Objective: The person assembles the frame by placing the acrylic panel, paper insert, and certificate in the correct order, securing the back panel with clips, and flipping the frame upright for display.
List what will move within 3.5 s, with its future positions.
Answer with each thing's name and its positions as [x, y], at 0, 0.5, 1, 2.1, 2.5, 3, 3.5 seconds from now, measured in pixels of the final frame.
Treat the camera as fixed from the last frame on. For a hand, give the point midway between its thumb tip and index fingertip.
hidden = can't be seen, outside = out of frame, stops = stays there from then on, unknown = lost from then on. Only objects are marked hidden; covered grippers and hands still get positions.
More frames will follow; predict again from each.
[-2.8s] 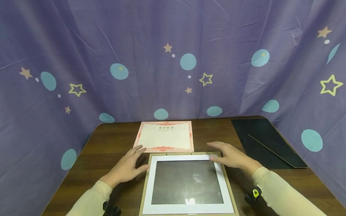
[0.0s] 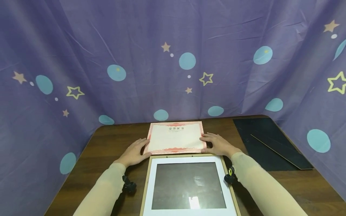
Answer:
certificate with red border: [175, 137] [176, 138] [176, 136] [174, 137] [172, 135] [173, 128] [175, 125]
left hand: [146, 147] [146, 147] [145, 145] [148, 144] [149, 141] [153, 136] [160, 138]

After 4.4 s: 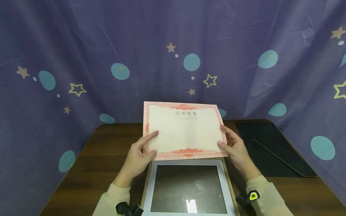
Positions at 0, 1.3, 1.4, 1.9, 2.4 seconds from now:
certificate with red border: [185, 131] [189, 131] [189, 131] [189, 132] [192, 128]
right hand: [215, 135] [218, 133] [219, 132] [222, 129] [222, 135]

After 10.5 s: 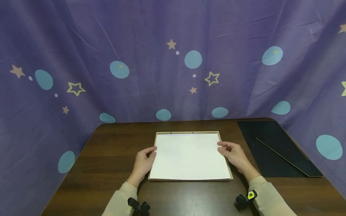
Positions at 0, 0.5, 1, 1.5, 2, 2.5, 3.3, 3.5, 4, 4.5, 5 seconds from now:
left hand: [152, 150] [152, 149] [154, 149] [156, 150] [156, 151] [161, 155] [163, 162] unknown

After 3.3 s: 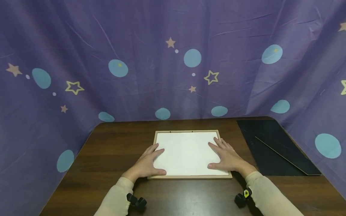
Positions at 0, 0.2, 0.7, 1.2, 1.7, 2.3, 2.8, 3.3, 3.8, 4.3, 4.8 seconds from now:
certificate with red border: [188, 153] [188, 153] [188, 153] [187, 158] [184, 163] stops
wooden picture frame with white mat: [189, 154] [189, 154] [189, 154] [187, 158] [184, 163] stops
black back panel with stand: [274, 146] [274, 146] [274, 146] [274, 146] [274, 146] [274, 146] [274, 146] [269, 148] [257, 150] stops

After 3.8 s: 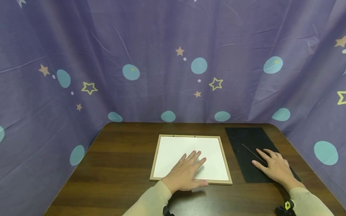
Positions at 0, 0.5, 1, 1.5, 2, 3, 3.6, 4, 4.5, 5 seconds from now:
black back panel with stand: [258, 154] [256, 155] [257, 155] [254, 156] [249, 153] [234, 148] [226, 143] [213, 140] [205, 144] [203, 158]
right hand: [251, 155] [256, 155] [256, 155] [254, 156] [249, 153] [236, 149] [237, 143] [229, 145] [224, 147] [221, 153]

